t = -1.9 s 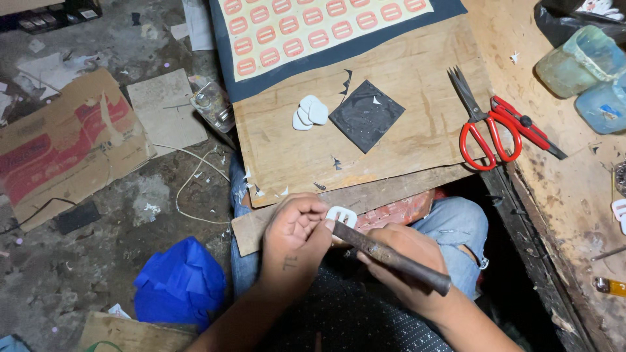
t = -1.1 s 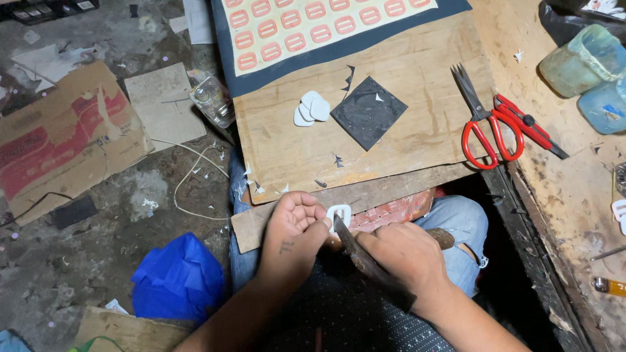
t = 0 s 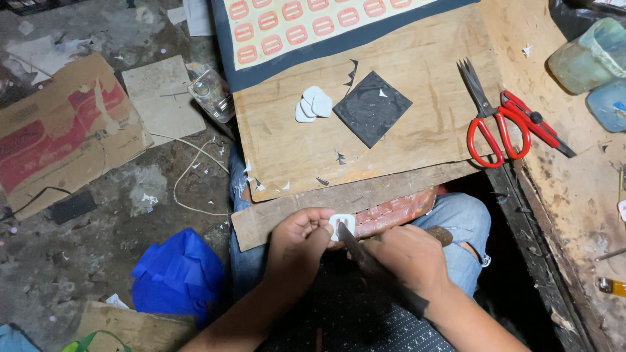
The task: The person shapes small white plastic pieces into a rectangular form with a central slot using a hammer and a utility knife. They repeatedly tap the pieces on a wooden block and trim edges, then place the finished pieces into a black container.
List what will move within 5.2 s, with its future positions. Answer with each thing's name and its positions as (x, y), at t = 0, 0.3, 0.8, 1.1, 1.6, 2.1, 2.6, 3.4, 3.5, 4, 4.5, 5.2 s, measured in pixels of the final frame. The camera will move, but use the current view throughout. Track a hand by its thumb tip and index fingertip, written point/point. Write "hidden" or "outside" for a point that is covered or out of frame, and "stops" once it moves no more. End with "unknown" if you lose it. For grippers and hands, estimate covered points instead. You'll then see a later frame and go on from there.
wooden-handled hammer: (396, 254) (404, 255) (411, 173) (413, 148) stops
white slotted plastic piece: (341, 226) (355, 242) (335, 214) (339, 216) (379, 215) (405, 214) (391, 222) (349, 222) (349, 223) (348, 220) (355, 216) (393, 207)
left hand: (330, 229)/(338, 220) (345, 244)/(356, 238) (325, 220)/(333, 207) (331, 226)/(337, 208) (376, 219)/(376, 213) (409, 214)/(405, 208) (388, 226)/(387, 219) (344, 226)/(346, 219) (343, 226)/(345, 219) (344, 223)/(347, 217) (352, 217)/(353, 209) (378, 210)/(378, 197)
right hand: (366, 262)/(361, 246) (372, 264)/(366, 249) (398, 173)/(409, 153) (396, 146)/(403, 119) (421, 233)/(428, 210) (452, 254)/(464, 223) (444, 269)/(450, 232) (383, 266)/(392, 226) (382, 266)/(390, 226) (384, 262)/(391, 222) (392, 258)/(401, 217) (411, 206)/(407, 198)

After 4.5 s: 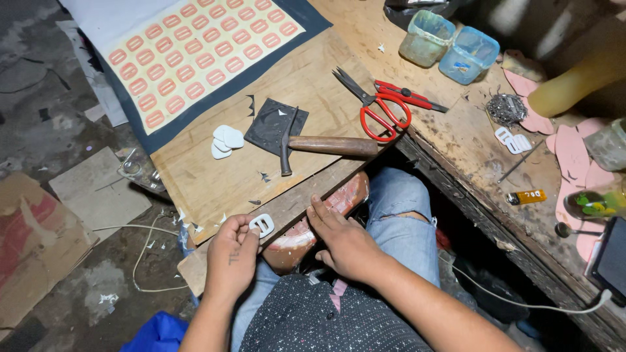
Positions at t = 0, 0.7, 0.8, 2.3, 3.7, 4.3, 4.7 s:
red-handled scissors: (371, 101) (371, 101) (371, 101) (371, 77) (300, 185) (345, 58) (327, 41)
white slotted plastic piece: (261, 226) (294, 198) (302, 175) hidden hidden hidden hidden
white slotted plastic piece: (229, 137) (229, 137) (229, 137) (253, 161) (266, 185) (262, 192) (268, 192)
left hand: (257, 228)/(257, 219) (282, 209)/(281, 196) (279, 203)/(274, 185) (229, 126)/(227, 118) (225, 151)/(224, 142) (226, 167)/(224, 155) (233, 167)/(229, 157)
right hand: (321, 257)/(310, 207) (305, 187)/(301, 181) (312, 171)/(306, 167) (362, 83)/(365, 72) (317, 181)/(300, 198) (350, 83)/(365, 65) (314, 109)/(318, 91)

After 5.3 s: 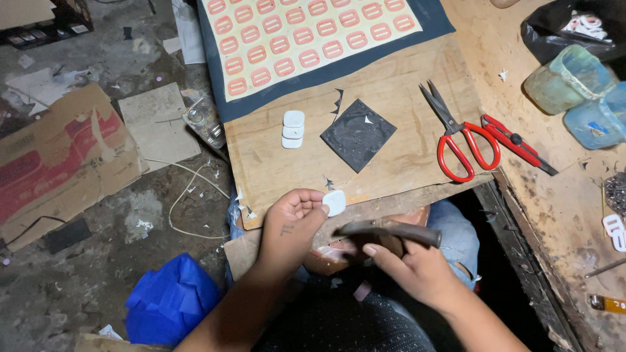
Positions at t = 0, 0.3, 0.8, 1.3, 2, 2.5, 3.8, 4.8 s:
wooden-handled hammer: (396, 240) (391, 250) (389, 255) (395, 256) (397, 246) (396, 260) (418, 247) (395, 251)
white slotted plastic piece: (334, 202) (336, 208) (341, 219) (345, 242) (348, 228) (338, 230) (329, 234) (328, 236)
left hand: (325, 209)/(324, 198) (331, 216)/(332, 207) (331, 228)/(338, 222) (330, 244)/(335, 240) (347, 243)/(346, 234) (329, 237)/(331, 230) (318, 251)/(320, 240) (327, 250)/(327, 234)
right hand: (374, 253)/(377, 234) (361, 268)/(366, 234) (351, 267)/(354, 247) (350, 274)/(368, 265) (361, 240)/(372, 233) (354, 258)/(370, 254) (379, 243)/(398, 234) (371, 252)/(359, 224)

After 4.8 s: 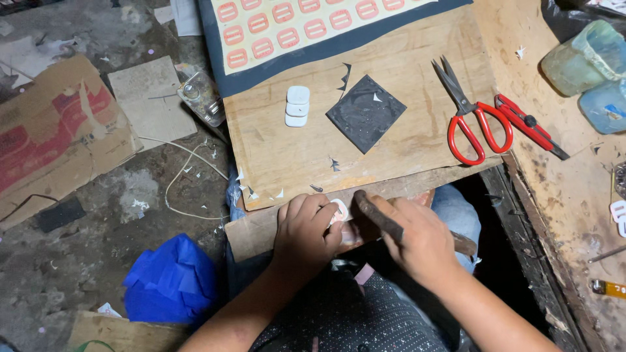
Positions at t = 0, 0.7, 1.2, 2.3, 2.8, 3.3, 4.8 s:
wooden-handled hammer: (406, 227) (383, 235) (374, 216) (401, 176) stops
red utility knife: (530, 125) (530, 125) (530, 125) (530, 125) (530, 125) (530, 125) (400, 235)
white slotted plastic piece: (337, 210) (334, 211) (331, 211) (321, 197) (319, 201) (316, 205) (333, 185)
left hand: (336, 225)/(336, 209) (333, 227)/(325, 205) (334, 223)/(327, 203) (314, 203)/(316, 184) (313, 210)/(315, 193) (309, 208)/(313, 193) (326, 195)/(324, 183)
right hand: (381, 227)/(370, 198) (363, 238)/(351, 207) (350, 222)/(343, 206) (376, 176)/(378, 155) outside unknown

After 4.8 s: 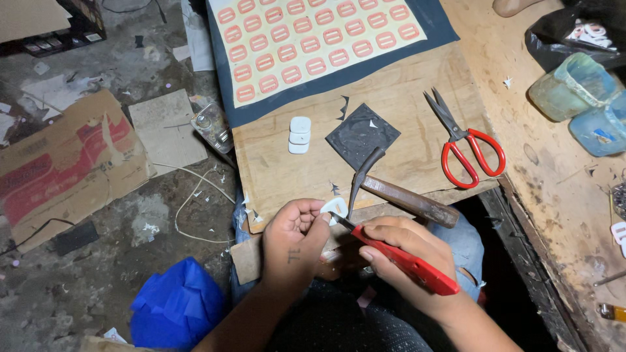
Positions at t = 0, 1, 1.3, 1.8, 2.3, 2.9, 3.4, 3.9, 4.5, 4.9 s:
red utility knife: (396, 256) (395, 263) (389, 260) (379, 258) (392, 253) (388, 257) (385, 255) (382, 256) (373, 258) (498, 130)
white slotted plastic piece: (334, 209) (327, 213) (332, 218) (333, 222) (321, 214) (329, 211) (335, 217) (321, 212) (326, 217) (318, 214)
left hand: (328, 219)/(326, 207) (321, 219)/(320, 210) (326, 223)/(327, 214) (325, 227)/(326, 216) (318, 220)/(315, 207) (326, 224)/(321, 220) (329, 231)/(328, 226) (315, 222)/(311, 207) (318, 223)/(317, 207) (309, 219)/(310, 206)
right hand: (365, 256)/(371, 233) (359, 257)/(364, 241) (355, 255)/(359, 238) (348, 254)/(351, 234) (358, 251)/(365, 232) (355, 251)/(364, 232) (352, 249)/(360, 230) (353, 253)/(360, 234) (348, 250)/(352, 232) (484, 137)/(502, 130)

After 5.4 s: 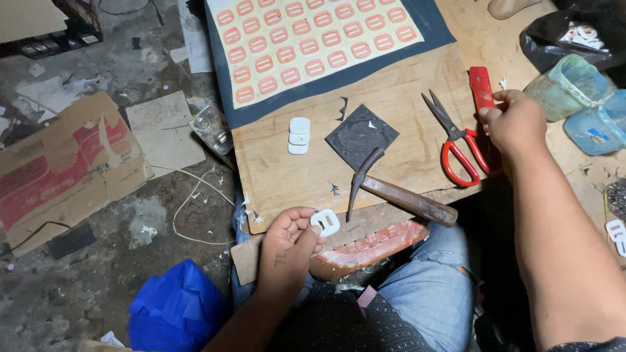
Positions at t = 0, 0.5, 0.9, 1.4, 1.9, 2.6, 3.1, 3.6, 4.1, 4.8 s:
wooden-handled hammer: (396, 197) (394, 197) (393, 258) (393, 257) (380, 262) (370, 267) (371, 260) stops
red utility knife: (484, 106) (502, 113) stops
white slotted plastic piece: (325, 222) (324, 216) (332, 228) (335, 236) (333, 234) (323, 223) (325, 229) (326, 227) (324, 216) (331, 226)
left hand: (315, 229)/(315, 214) (313, 221)/(315, 210) (324, 226)/(330, 219) (328, 239)/(337, 232) (327, 242)/(333, 237) (315, 226)/(327, 215) (323, 233)/(329, 228) (325, 229)/(328, 221) (318, 220)/(318, 205) (320, 229)/(327, 224)
right hand: (480, 109)/(496, 92) (381, 204)/(390, 181) (375, 264)/(370, 245) (378, 252)/(362, 256) (357, 261)/(361, 260) (345, 270)/(349, 261) (349, 267)/(353, 257) (352, 262)/(353, 251) (348, 268)/(343, 252) (349, 274)/(343, 264)

